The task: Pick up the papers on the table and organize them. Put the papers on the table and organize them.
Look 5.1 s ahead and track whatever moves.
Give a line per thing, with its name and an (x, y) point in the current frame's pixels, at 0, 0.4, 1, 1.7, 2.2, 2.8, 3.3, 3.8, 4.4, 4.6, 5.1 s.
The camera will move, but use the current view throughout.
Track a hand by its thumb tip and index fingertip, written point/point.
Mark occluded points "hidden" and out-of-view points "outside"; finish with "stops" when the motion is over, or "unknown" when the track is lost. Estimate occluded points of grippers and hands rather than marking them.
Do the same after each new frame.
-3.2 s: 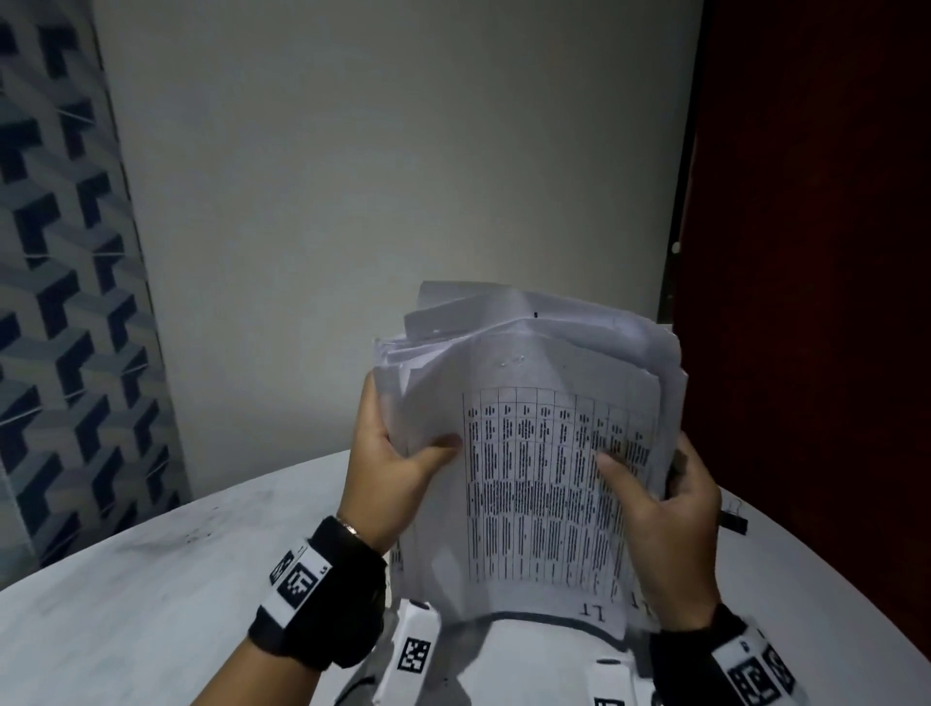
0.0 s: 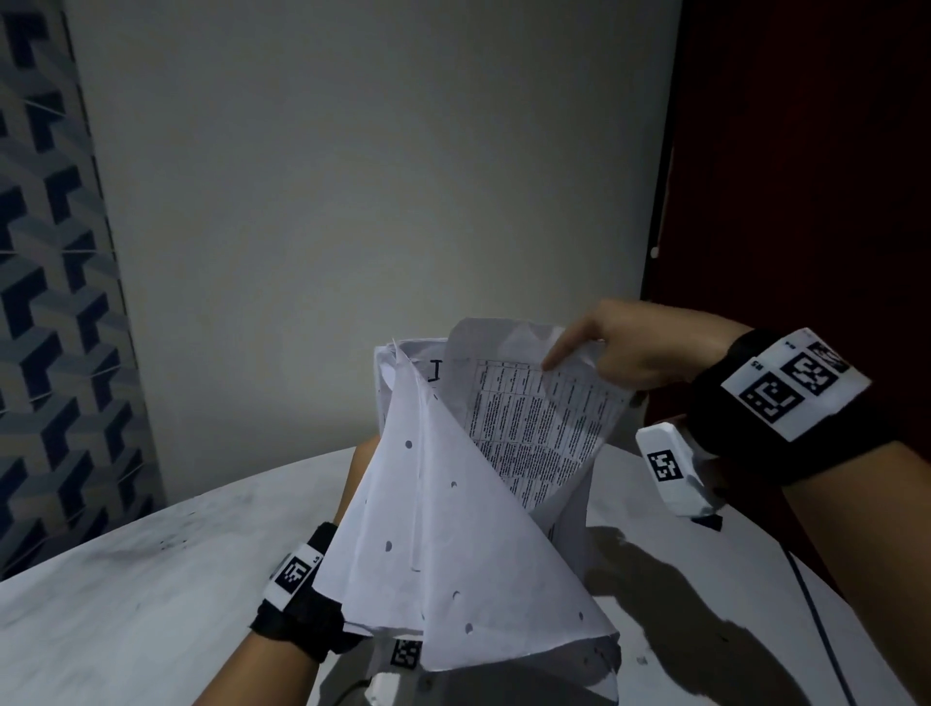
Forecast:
stack of printed papers: hidden hidden (466, 487) (429, 614) (441, 551) (490, 418) (494, 415) (490, 421) (532, 380) (548, 363) (478, 394)
single printed sheet: (531, 415) (543, 409) (690, 357) (460, 565) hidden hidden hidden hidden hidden hidden hidden
right hand: (600, 353)/(533, 359) (605, 392)/(642, 354) (771, 338)/(824, 302) (505, 522)/(515, 495) (487, 523)/(503, 501) (542, 408)/(543, 389) (553, 394)/(552, 372) (552, 407)/(555, 385) (573, 386)/(584, 372) (580, 377)/(592, 376) (645, 387)/(596, 377)

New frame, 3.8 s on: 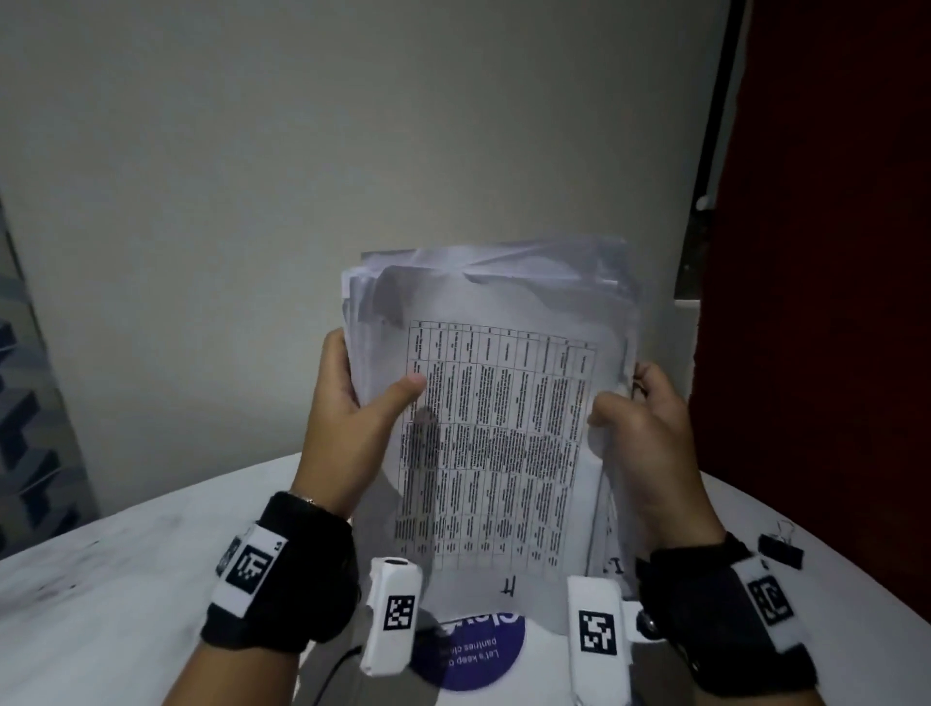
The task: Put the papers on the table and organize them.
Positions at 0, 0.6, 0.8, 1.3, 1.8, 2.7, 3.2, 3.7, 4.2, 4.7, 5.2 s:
stack of printed papers: (492, 429) (554, 367) (577, 343) (475, 388) (483, 407) (497, 449) (498, 446) (489, 466) (489, 465) stops
left hand: (419, 374)/(392, 340) (443, 397)/(306, 320) (459, 420)/(441, 396) (346, 424)/(346, 377) (378, 435)/(374, 419) (378, 413)/(354, 379) (377, 440)/(382, 409) (372, 436)/(370, 404) (378, 436)/(376, 404) (381, 433)/(378, 402) (368, 410)/(367, 380)
right hand: (586, 409)/(588, 375) (614, 376)/(628, 356) (626, 363)/(638, 361) (729, 379)/(648, 364) (564, 432)/(565, 419) (628, 447)/(622, 423) (618, 458)/(612, 432) (620, 478)/(608, 449) (660, 494)/(664, 473) (649, 521)/(657, 506) (608, 524)/(591, 483)

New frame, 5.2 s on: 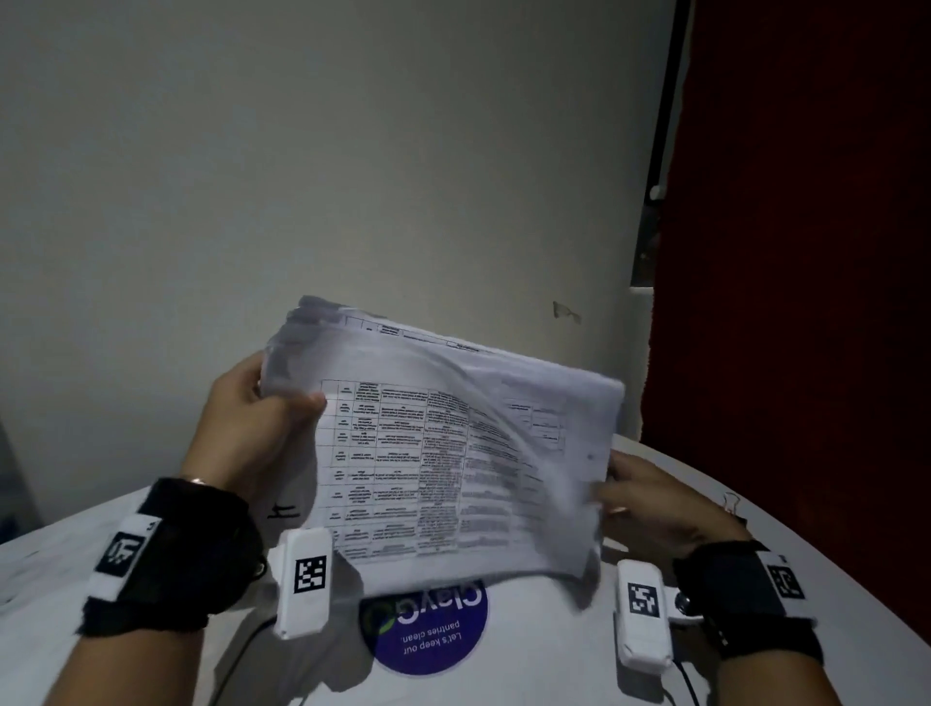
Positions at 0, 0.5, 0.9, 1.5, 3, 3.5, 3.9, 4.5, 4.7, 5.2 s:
stack of printed papers: (441, 451) (458, 435) (456, 443) (454, 448) (457, 437) (454, 463) (462, 455) (465, 414) (456, 442) (430, 369)
left hand: (323, 402)/(321, 372) (334, 387)/(329, 359) (338, 386)/(280, 318) (343, 396)/(336, 344) (352, 396)/(331, 377) (331, 437)/(337, 407) (353, 429)/(343, 387) (348, 428)/(346, 378) (346, 452)/(356, 404) (329, 412)/(323, 383)
right hand: (564, 505)/(549, 467) (564, 419)/(564, 392) (576, 413)/(579, 395) (572, 406)/(571, 387) (564, 412)/(564, 382) (583, 446)/(575, 431) (572, 439)/(570, 410) (565, 421)/(568, 391) (562, 451)/(555, 421) (561, 358)/(517, 365)

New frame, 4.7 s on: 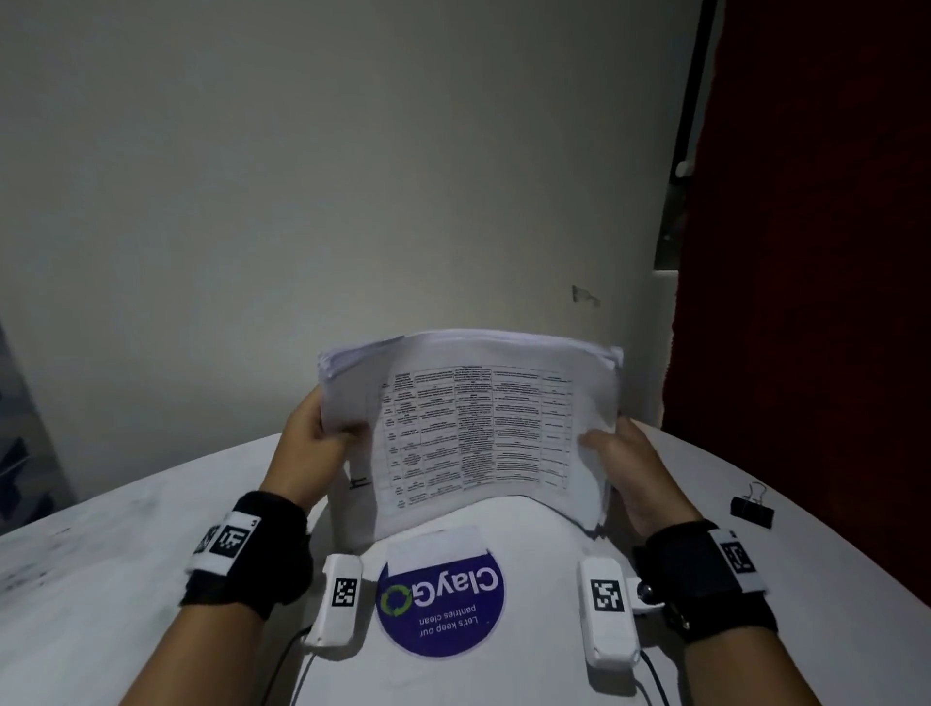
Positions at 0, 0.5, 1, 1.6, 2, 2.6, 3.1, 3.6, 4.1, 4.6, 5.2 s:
stack of printed papers: (473, 426) (446, 352) (494, 401) (468, 395) (457, 399) (463, 397) (468, 396) (466, 369) (465, 394) (464, 376) (470, 395)
left hand: (363, 435)/(372, 388) (345, 395)/(339, 367) (296, 330)/(352, 338) (378, 358)/(360, 314) (371, 340)/(342, 190) (361, 336)/(333, 234) (383, 316)/(374, 281) (381, 328)/(373, 297) (369, 363)/(389, 321) (387, 334)/(369, 311) (391, 366)/(390, 343)
right hand: (581, 436)/(574, 407) (582, 340)/(535, 348) (574, 372)/(576, 339) (546, 364)/(550, 330) (556, 349)/(600, 201) (555, 328)/(548, 218) (565, 308)/(621, 233) (548, 321)/(544, 292) (557, 362)/(534, 352) (526, 342)/(527, 313) (545, 378)/(541, 366)

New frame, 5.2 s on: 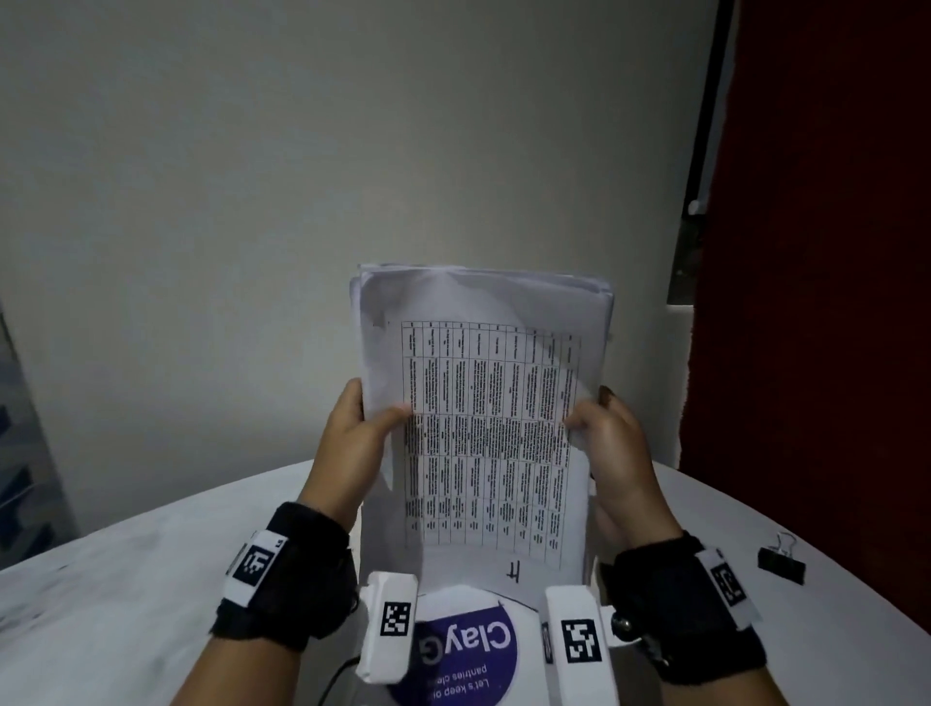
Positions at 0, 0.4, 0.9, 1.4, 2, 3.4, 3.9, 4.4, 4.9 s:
left hand: (403, 404)/(403, 381) (397, 425)/(409, 394) (398, 424)/(407, 393) (429, 325)/(426, 224) (507, 303)/(531, 213) (406, 405)/(415, 385) (409, 422)/(410, 388) (411, 366)/(413, 347) (415, 382)/(406, 360)
right hand: (562, 421)/(557, 407) (543, 428)/(529, 411) (539, 420)/(535, 392) (534, 419)/(535, 388) (536, 404)/(539, 373) (545, 427)/(551, 418) (556, 430)/(554, 423) (567, 390)/(565, 368) (560, 396)/(563, 374)

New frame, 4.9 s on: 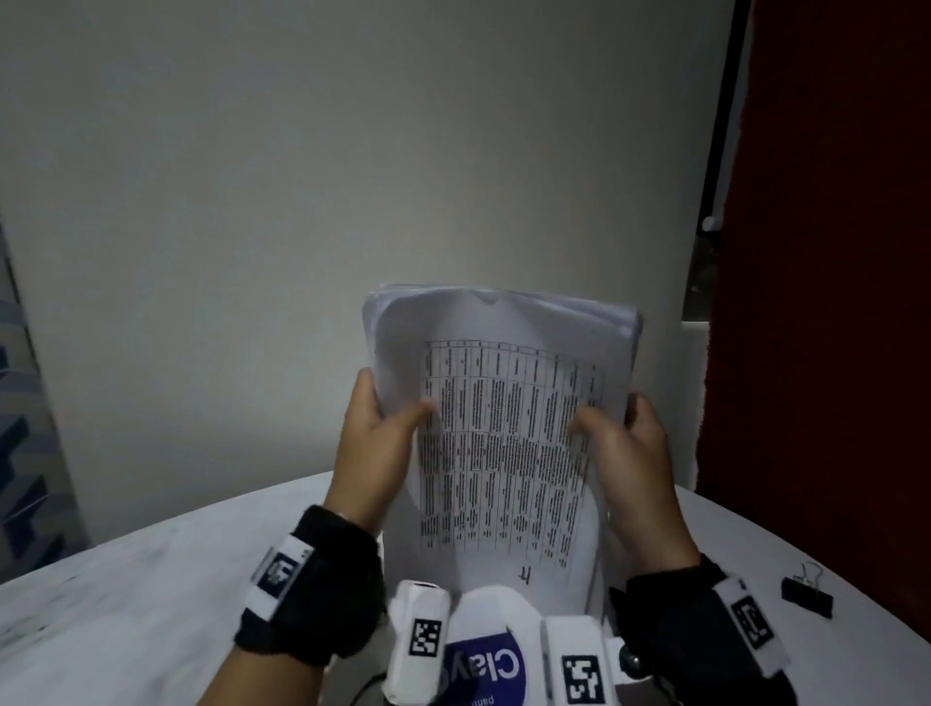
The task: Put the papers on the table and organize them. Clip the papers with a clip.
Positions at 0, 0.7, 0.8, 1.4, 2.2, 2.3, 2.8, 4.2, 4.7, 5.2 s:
stack of printed papers: (499, 447) (502, 463) (509, 428) (501, 447) (499, 477) (495, 504) (468, 592) (486, 659) (487, 656) (488, 644)
black binder clip: (807, 595) (807, 595) (807, 595) (807, 595) (807, 595) (807, 595) (807, 595) (786, 601) (661, 539) (591, 398)
left hand: (424, 399)/(415, 376) (423, 408)/(438, 403) (424, 390)/(437, 383) (425, 428)/(430, 402) (426, 465)/(428, 453) (422, 496)/(429, 483) (395, 584)/(405, 545) (407, 634)/(417, 595) (402, 638)/(414, 597) (404, 628)/(414, 584)
right hand: (571, 414)/(574, 392) (581, 417)/(585, 391) (581, 401)/(589, 364) (571, 443)/(561, 424) (571, 451)/(563, 413) (569, 478)/(555, 444) (550, 540)/(529, 522) (785, 596)/(811, 591) (665, 549)/(686, 542) (598, 419)/(621, 393)

